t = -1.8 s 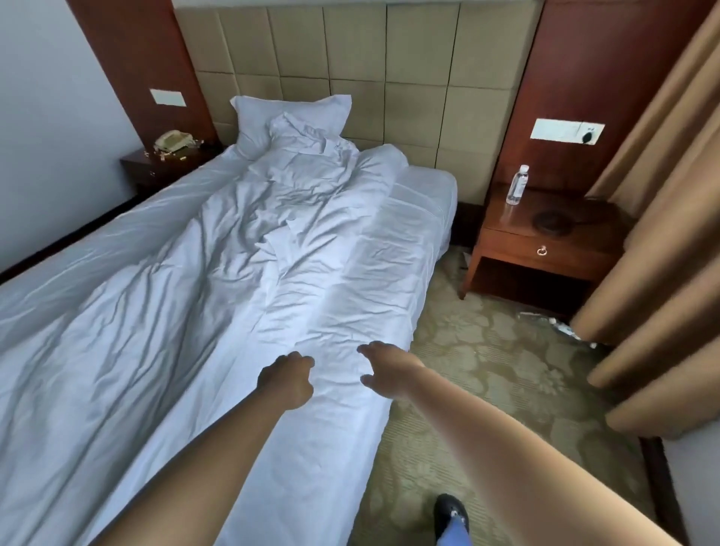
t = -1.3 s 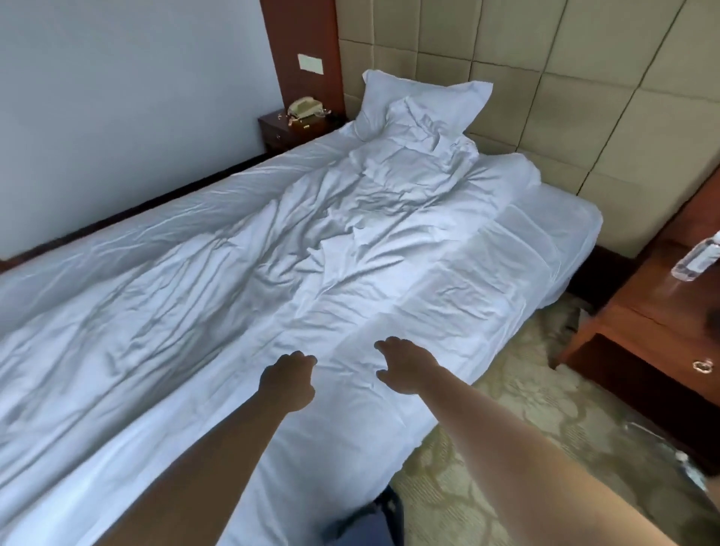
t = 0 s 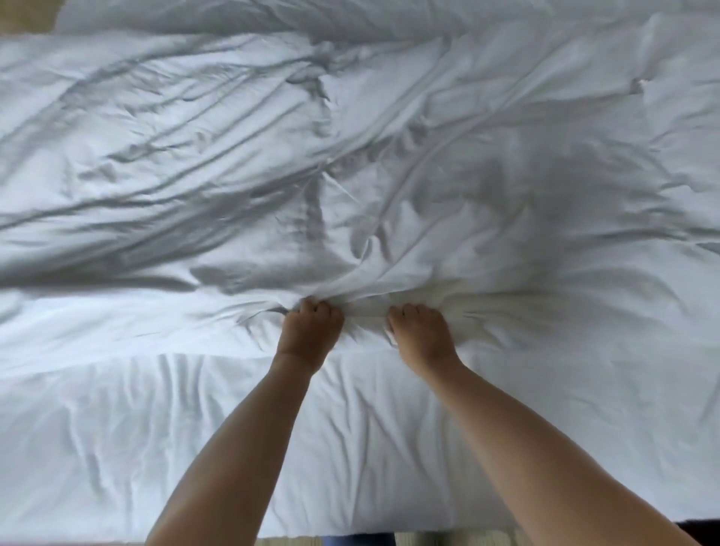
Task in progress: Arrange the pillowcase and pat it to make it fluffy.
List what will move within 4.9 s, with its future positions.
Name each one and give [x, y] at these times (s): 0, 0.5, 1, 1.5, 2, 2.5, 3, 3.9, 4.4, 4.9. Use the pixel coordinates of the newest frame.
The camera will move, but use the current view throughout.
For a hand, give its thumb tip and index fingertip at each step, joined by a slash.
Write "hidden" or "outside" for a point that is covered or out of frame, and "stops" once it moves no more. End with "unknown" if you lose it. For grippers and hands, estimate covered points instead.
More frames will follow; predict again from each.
white duvet: [343, 197] [369, 272] [387, 264] [478, 233] [559, 233] [648, 320] [677, 341] [677, 341] [610, 228] outside
left hand: [305, 362]/[320, 341] [287, 505]/[309, 456] [345, 421]/[374, 373] [487, 322]/[505, 260] [553, 326]/[566, 308] [661, 443]/[660, 398] outside outside outside outside
right hand: [398, 328]/[402, 339] [427, 462]/[408, 443] [476, 398]/[448, 349] [590, 322]/[543, 276] [665, 262]/[641, 266] outside outside outside outside outside

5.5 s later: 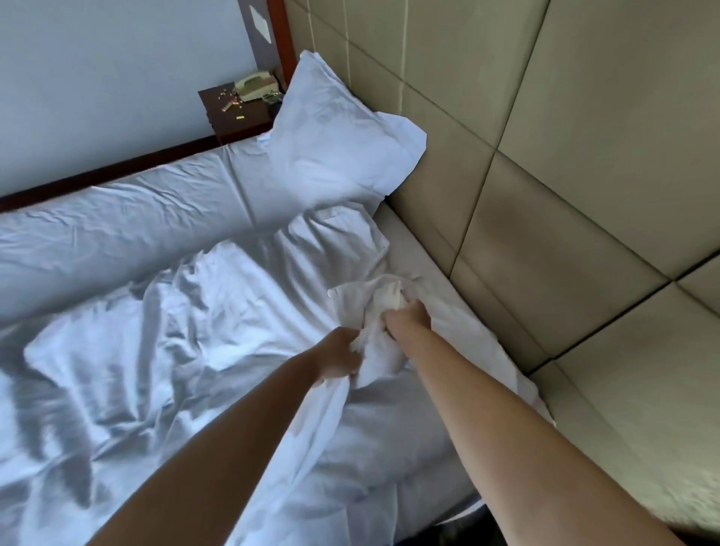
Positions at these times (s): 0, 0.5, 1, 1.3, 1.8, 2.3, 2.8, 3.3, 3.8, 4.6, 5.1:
white duvet: [214, 377] [238, 387] [234, 389] [219, 401] [170, 463] [239, 385] [239, 385] [239, 385] [277, 373] [282, 329] [283, 342]
left hand: [347, 363]/[364, 361] [373, 443]/[402, 383] [324, 505]/[343, 415] [297, 446]/[328, 390] [325, 534]/[356, 471] [322, 448]/[343, 406] [369, 323]/[380, 308] [336, 243]/[338, 231] [323, 224]/[319, 220] [355, 236]/[358, 221] [387, 241]/[365, 260]
right hand: [377, 310]/[402, 299] [475, 386]/[497, 387] [382, 398]/[391, 404] [398, 368]/[405, 364] [436, 442]/[455, 417] [404, 403]/[423, 370] [425, 302]/[428, 296] [377, 224]/[379, 228] [343, 224]/[348, 228] [389, 208]/[400, 198] [384, 267]/[388, 263]

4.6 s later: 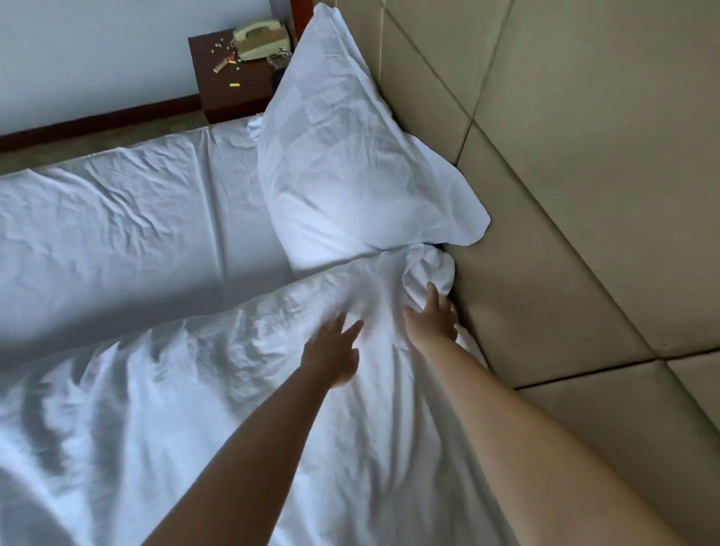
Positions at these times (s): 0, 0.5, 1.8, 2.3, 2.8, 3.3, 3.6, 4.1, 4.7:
white duvet: [248, 411] [246, 431] [189, 489] [199, 543] outside outside outside outside outside
left hand: [352, 347]/[359, 315] [398, 377]/[362, 377] [350, 462]/[356, 419] [378, 532]/[385, 500] outside outside outside outside outside
right hand: [409, 305]/[429, 284] [388, 420]/[395, 397] [409, 500]/[417, 492] outside outside outside outside outside outside

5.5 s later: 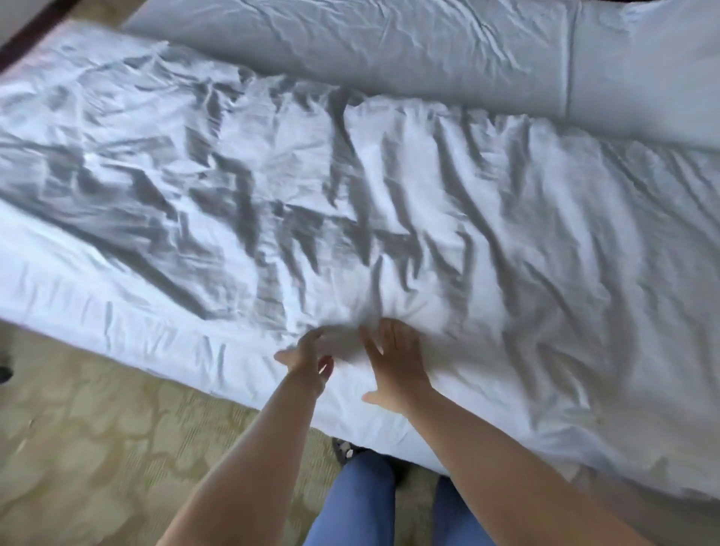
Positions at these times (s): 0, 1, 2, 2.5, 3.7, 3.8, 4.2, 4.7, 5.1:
white duvet: [326, 248] [291, 229] [416, 263] [520, 296] [582, 282] [585, 285] [474, 266] [283, 203] [287, 207]
left hand: [327, 330]/[310, 340] [304, 295]/[303, 299] [437, 368]/[439, 333] [604, 429]/[627, 380] [664, 383]/[659, 373] [692, 363]/[692, 380] [618, 242]/[622, 279] [354, 129]/[366, 151] [380, 226]/[362, 159]
right hand: [366, 396]/[365, 324] [389, 346]/[380, 316] [476, 400]/[491, 348] [678, 440]/[705, 417] outside outside [677, 277]/[688, 259] [335, 273]/[340, 229] [342, 277]/[355, 242]

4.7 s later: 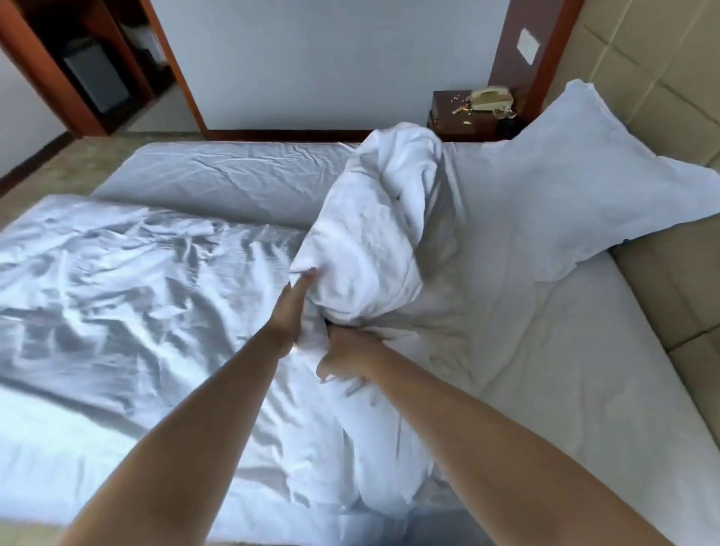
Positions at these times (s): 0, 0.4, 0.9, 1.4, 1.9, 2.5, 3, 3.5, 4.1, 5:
white duvet: [264, 326] [265, 328] [203, 310] [172, 318] [161, 334] [157, 347] [100, 336] [134, 336] [141, 335] [104, 329]
left hand: [318, 271]/[327, 281] [345, 330]/[322, 281] [231, 265]/[232, 218] [202, 326]/[207, 342] [168, 386]/[188, 381] [117, 428]/[99, 421] [109, 430]/[116, 417] [161, 430]/[163, 424] [104, 399]/[100, 365] [92, 384]/[93, 386]
right hand: [319, 377]/[317, 341] [323, 379]/[328, 347] [196, 320]/[219, 277] [194, 328]/[246, 299] [205, 394]/[207, 350] [152, 492]/[179, 414] [117, 441]/[127, 424] [178, 471]/[207, 417] [158, 457]/[173, 424] [147, 362]/[151, 372]

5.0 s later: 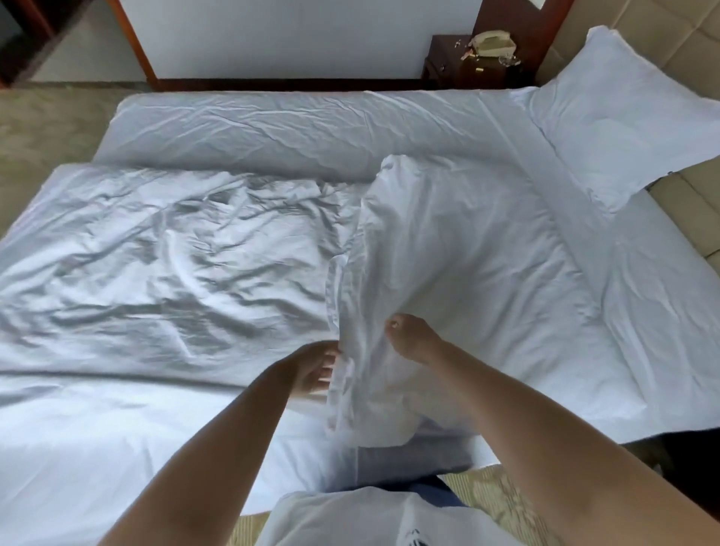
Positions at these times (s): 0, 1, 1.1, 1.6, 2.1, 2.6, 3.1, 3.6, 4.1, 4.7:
white duvet: [315, 304] [342, 252] [343, 251] [363, 235] [361, 229] [352, 227] [336, 252] [327, 265] [334, 287] [326, 291]
left hand: [342, 358]/[349, 360] [385, 214]/[395, 218] [380, 227]/[386, 228] [389, 197]/[388, 199] [336, 127]/[338, 130] [344, 146]/[321, 142] [356, 210]/[337, 212] [346, 226]/[345, 228] [346, 255]/[342, 247] [306, 302]/[300, 308]
right hand: [392, 326]/[390, 337] [364, 202]/[386, 203] [388, 188]/[387, 191] [398, 161]/[396, 163] [399, 163]/[394, 181] [364, 162]/[360, 177] [352, 247]/[365, 244] [383, 230]/[381, 243] [390, 282]/[393, 273] [379, 311]/[377, 306]

